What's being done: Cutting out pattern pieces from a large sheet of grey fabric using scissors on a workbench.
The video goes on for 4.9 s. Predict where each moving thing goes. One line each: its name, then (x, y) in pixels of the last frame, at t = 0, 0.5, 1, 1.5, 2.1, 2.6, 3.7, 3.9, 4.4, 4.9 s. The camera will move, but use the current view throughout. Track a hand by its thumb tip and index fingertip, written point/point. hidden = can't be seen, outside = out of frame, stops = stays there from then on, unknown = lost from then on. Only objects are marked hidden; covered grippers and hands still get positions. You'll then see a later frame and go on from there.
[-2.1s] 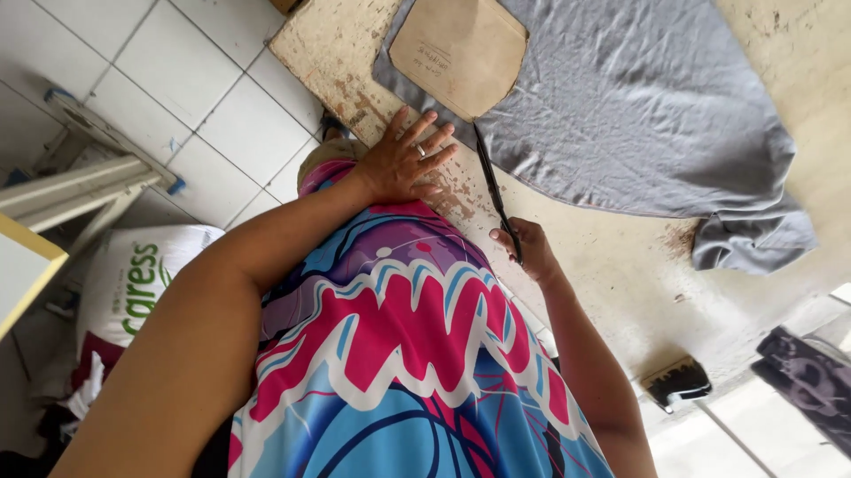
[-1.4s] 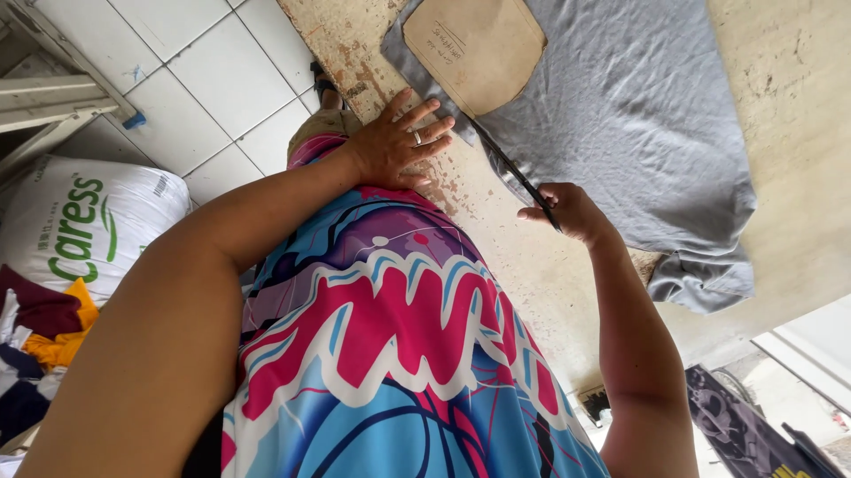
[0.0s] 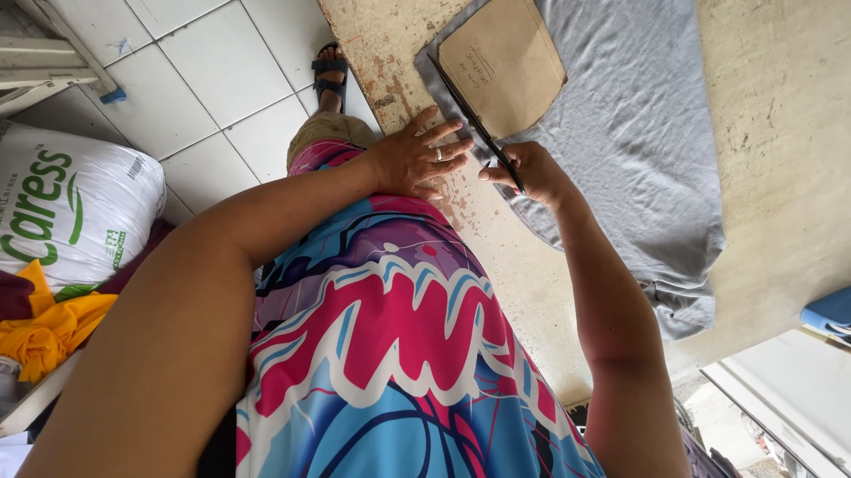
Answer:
black tailor's scissors: (479, 126) (476, 152) (522, 298) (600, 410) (491, 308) (476, 151) (503, 137) (518, 159) (547, 157) (568, 124)
small grey fabric scrap: (455, 117) (441, 121) (454, 176) (571, 359) (576, 371) stops
left hand: (439, 198)/(462, 160) (429, 187)/(457, 163) (437, 215)/(456, 202) (580, 395)/(600, 396) (494, 188)/(506, 184) (478, 63)/(507, 50) (474, 58)/(503, 44) (475, 61)/(502, 47) stops
right hand: (474, 176)/(500, 177) (472, 206)/(491, 212) (489, 310)/(475, 326) (561, 400)/(543, 404) (464, 324)/(454, 326) (428, 160)/(396, 178) (462, 143)/(439, 168) (486, 175)/(468, 196) (502, 177)/(500, 206) (518, 149)/(515, 183)

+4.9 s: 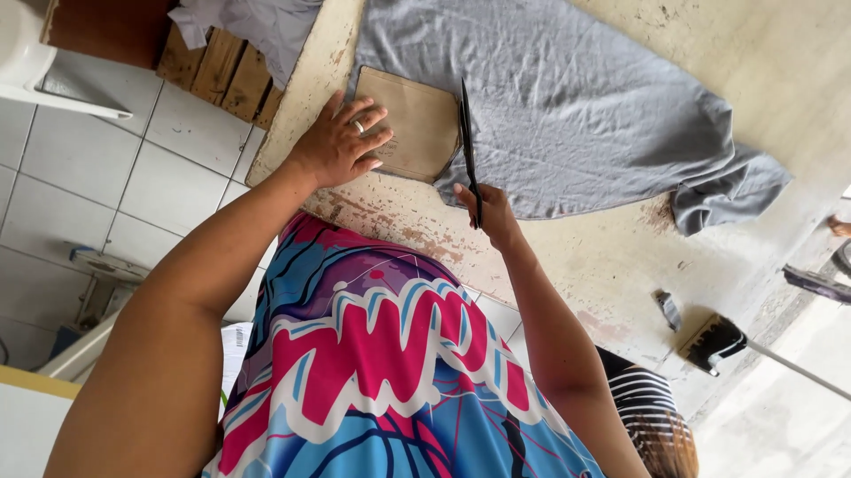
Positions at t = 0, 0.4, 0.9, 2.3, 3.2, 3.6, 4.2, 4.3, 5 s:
black tailor's scissors: (469, 155) (503, 141) (508, 106) (421, 85) (551, 265) (560, 253) stops
brown cardboard pattern: (406, 123) (406, 123) (406, 123) (406, 123) (387, 157) (456, 210) (677, 274) stops
grey pocket-shaped fabric piece: hidden hidden hidden hidden (387, 152) (402, 161) (391, 158) (387, 163) (394, 159)
left hand: (377, 160)/(389, 135) (406, 162)/(396, 139) (416, 173)/(414, 124) (411, 172)/(409, 130) (366, 164)/(392, 108) (441, 194)/(446, 185) (338, 196)/(325, 202) (336, 194)/(326, 196) (367, 171)/(355, 176)
right hand: (453, 191)/(470, 214) (518, 176)/(522, 181) (537, 143)/(560, 122) (450, 133)/(479, 114) (518, 266)/(539, 273) (482, 224)/(494, 212) (626, 275)/(639, 281) (572, 251)/(577, 248) (424, 190)/(394, 206)

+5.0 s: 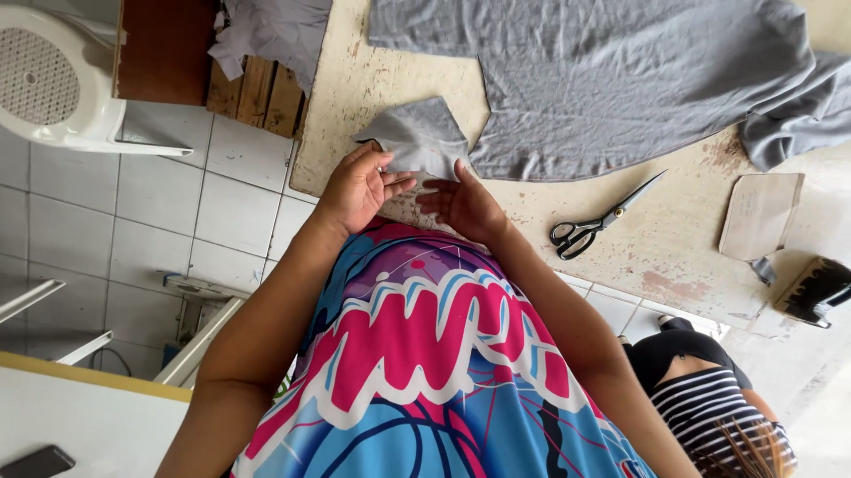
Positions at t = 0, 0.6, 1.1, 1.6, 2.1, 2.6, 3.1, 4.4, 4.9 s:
black tailor's scissors: (606, 219) (606, 219) (606, 219) (606, 219) (606, 219) (606, 219) (606, 219) (522, 205) (458, 84)
grey pocket-shaped fabric piece: (419, 138) (396, 152) (409, 136) (422, 47) outside outside stops
left hand: (394, 153)/(383, 159) (369, 170)/(368, 171) (374, 132)/(372, 136) (361, 12)/(355, 21) outside (370, 18)/(365, 27) (377, 17)/(365, 24) (457, 12)/outside (446, 31)/outside
right hand: (455, 166)/(428, 188) (448, 193)/(455, 209) (441, 150)/(402, 160) (485, 42)/(494, 43) (483, 5)/(496, 2) (476, 35)/(487, 36) (495, 39)/(509, 43) (513, 231)/(506, 241) (437, 106)/(431, 136)

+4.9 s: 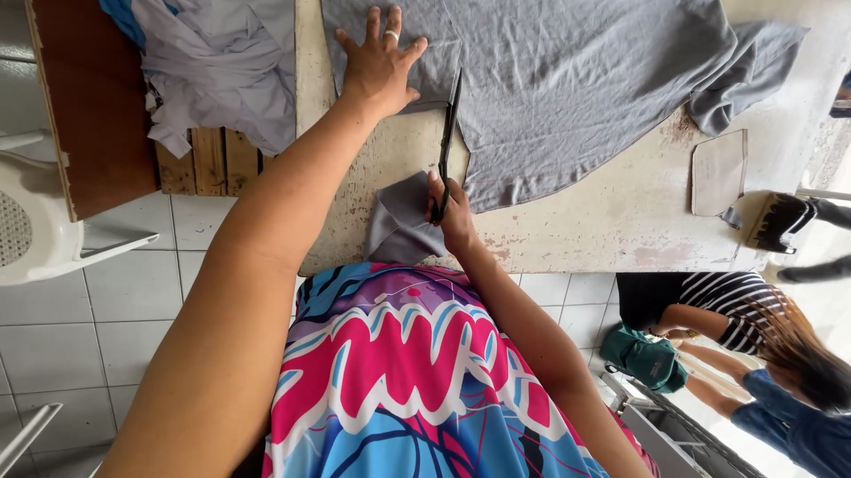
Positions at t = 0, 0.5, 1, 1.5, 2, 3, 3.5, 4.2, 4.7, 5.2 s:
black tailor's scissors: (447, 149) (446, 117) (474, 104) (484, 72) (471, 47) (455, 95) (443, 80) (421, 57) (419, 45) (434, 205)
grey pocket-shaped fabric piece: (395, 53) (395, 53) (395, 53) (395, 53) (395, 53) (356, 71) (372, 76) stops
left hand: (417, 96)/(422, 39) (416, 97)/(420, 40) (417, 96)/(422, 39) (418, 97)/(423, 42) (418, 98)/(423, 42) (381, 138)/(391, 86) (376, 141)/(390, 92) (375, 140)/(388, 91) (379, 142)/(394, 92) (353, 155)/(356, 161)
right hand: (433, 173)/(431, 198) (428, 138)/(432, 174) (476, 128)/(468, 158) (485, 103)/(502, 129) (466, 84)/(488, 108) (471, 137)/(489, 143) (455, 131)/(483, 133) (432, 109)/(464, 106) (429, 89)/(461, 102) (451, 231)/(460, 245)

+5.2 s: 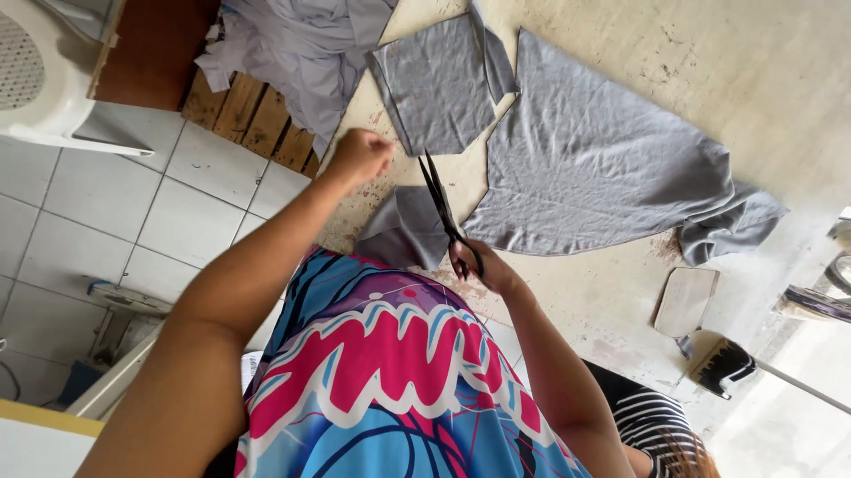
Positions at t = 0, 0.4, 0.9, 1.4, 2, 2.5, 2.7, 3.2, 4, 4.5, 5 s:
black tailor's scissors: (445, 215) (436, 194) (422, 167) (415, 146) (405, 122) (474, 186) (514, 261) (543, 333) (612, 326) (645, 307) (648, 309)
grey fabric strip: (495, 56) (495, 56) (495, 56) (495, 56) (495, 56) (495, 56) (505, 74) (500, 51) (699, 303) stops
thin grey fabric strip: hidden (391, 97) (390, 99) (395, 105) (393, 107) (423, 120) (446, 108) (544, 193) (692, 322) stops
left hand: (393, 141)/(392, 149) (407, 146)/(411, 152) (407, 150)/(409, 154) (405, 152)/(408, 156) (407, 157)/(408, 160) (427, 130)/(420, 136) (492, 88)/(490, 82) (516, 75)/(513, 78) (638, 288)/(641, 266) (455, 197)/(446, 179) (507, 157)/(504, 116)
right hand: (451, 244)/(452, 262) (434, 225)/(445, 242) (420, 208)/(440, 221) (409, 180)/(428, 195) (394, 157)/(418, 174) (460, 227)/(475, 246) (493, 290)/(501, 312) (526, 351)/(526, 372) (595, 349)/(599, 358) (622, 332)/(637, 335) (603, 260)/(630, 240)

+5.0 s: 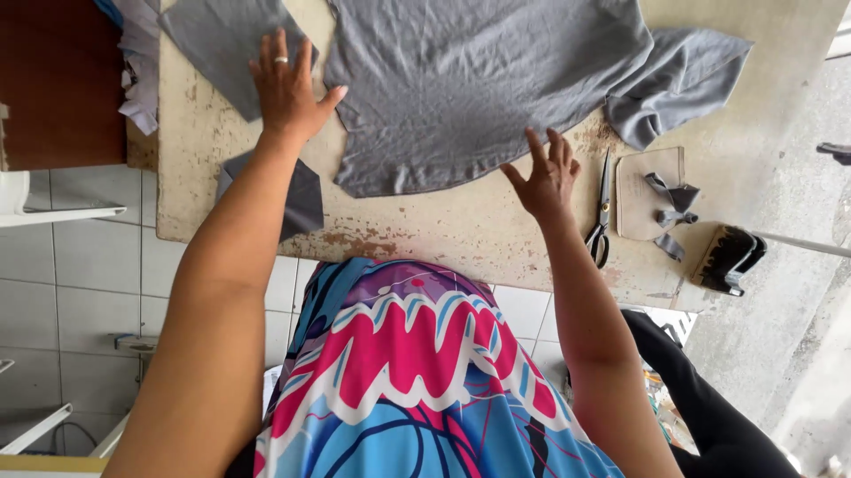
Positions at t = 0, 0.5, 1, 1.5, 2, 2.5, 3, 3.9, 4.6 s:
black tailor's scissors: (602, 215) (602, 215) (602, 215) (602, 215) (602, 215) (602, 215) (602, 215) (596, 215) (578, 250)
grey pocket-shaped fabric piece: (237, 44) (238, 50) (230, 48) (260, 62) (399, 58) (406, 123) (400, 133) stops
left hand: (342, 89)/(313, 43) (264, 109)/(262, 111) (249, 82)/(252, 92) (211, 59)/(258, 71) (332, 59)/(325, 80) (363, 170)/(365, 180) (355, 185)/(354, 191) (445, 222)/(447, 172) (445, 233)/(436, 184)
right hand: (507, 171)/(530, 137) (464, 168)/(493, 134) (269, 151)/(285, 117) (261, 69)/(267, 78) (445, 78)/(442, 74) (449, 163)/(453, 173) (441, 176)/(449, 185) (580, 249)/(595, 240) (579, 272)/(589, 280)

